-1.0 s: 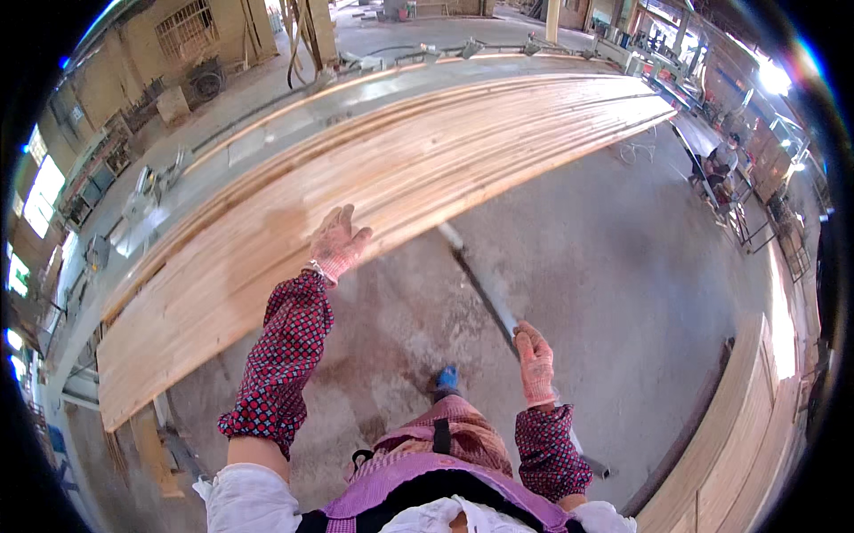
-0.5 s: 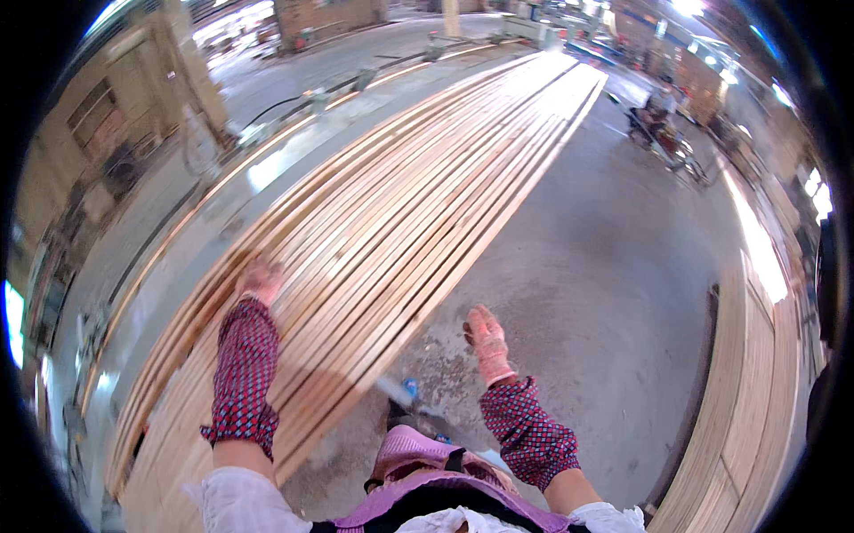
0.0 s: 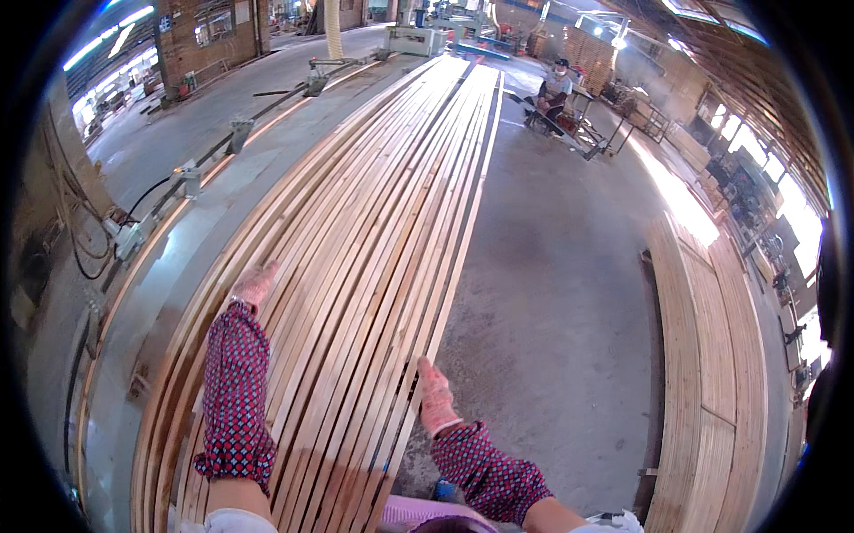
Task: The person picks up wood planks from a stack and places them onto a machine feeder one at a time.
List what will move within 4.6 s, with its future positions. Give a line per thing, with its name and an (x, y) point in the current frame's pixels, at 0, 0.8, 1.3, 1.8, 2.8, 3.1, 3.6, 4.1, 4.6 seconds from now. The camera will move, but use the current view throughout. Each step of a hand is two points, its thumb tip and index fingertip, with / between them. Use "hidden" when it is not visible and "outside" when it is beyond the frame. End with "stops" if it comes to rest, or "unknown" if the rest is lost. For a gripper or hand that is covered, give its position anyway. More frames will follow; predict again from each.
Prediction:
wide bunch of long wood strips: (367, 306) (390, 270) (367, 295) (357, 308) stops
small bunch of long wood strips: (237, 266) (237, 266) (237, 266) (229, 283) (266, 289) (260, 326) stops
narrow bunch of long wood strips: hidden (209, 261) (209, 261) (209, 261) (209, 261) (209, 261) (209, 261) (185, 306) (209, 302)
left hand: (280, 261)/(268, 278) (313, 262)/(295, 278) (284, 275)/(255, 242) (223, 314)/(205, 301) (256, 328)/(237, 319) (263, 375)/(235, 352) (192, 407)/(164, 383) (184, 365)/(154, 334) (195, 372)/(188, 363)
right hand: (426, 357)/(418, 361) (412, 366)/(407, 365) (421, 361)/(414, 363) (431, 358)/(425, 359) (418, 353)/(413, 357) (408, 374)/(406, 372) (400, 398)/(397, 397) (425, 403)/(427, 404) (421, 410)/(422, 410)

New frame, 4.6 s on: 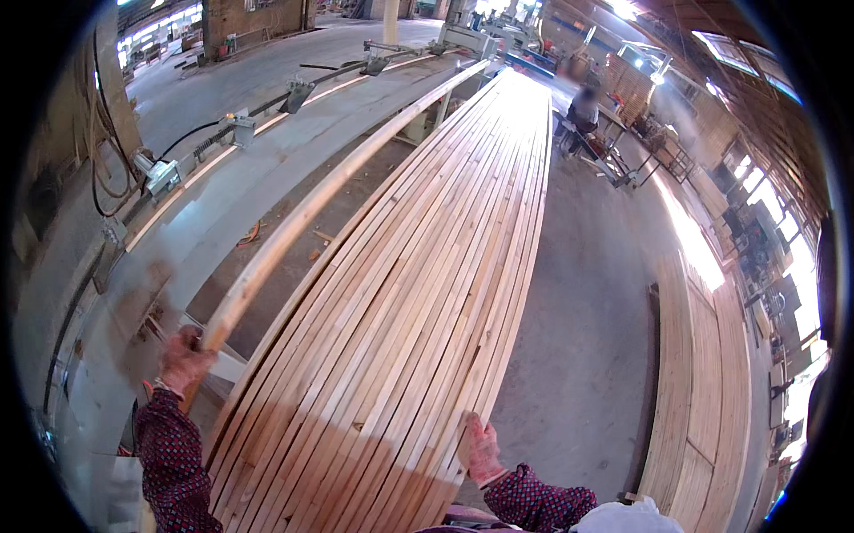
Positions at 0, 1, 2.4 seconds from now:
wide bunch of long wood strips: (407, 326) (422, 314) hidden
narrow bunch of long wood strips: (254, 277) (300, 287) hidden
left hand: (217, 356)/(207, 343) (286, 316)/(277, 315) outside
right hand: (470, 414)/(466, 414) (468, 406)/(464, 404) outside

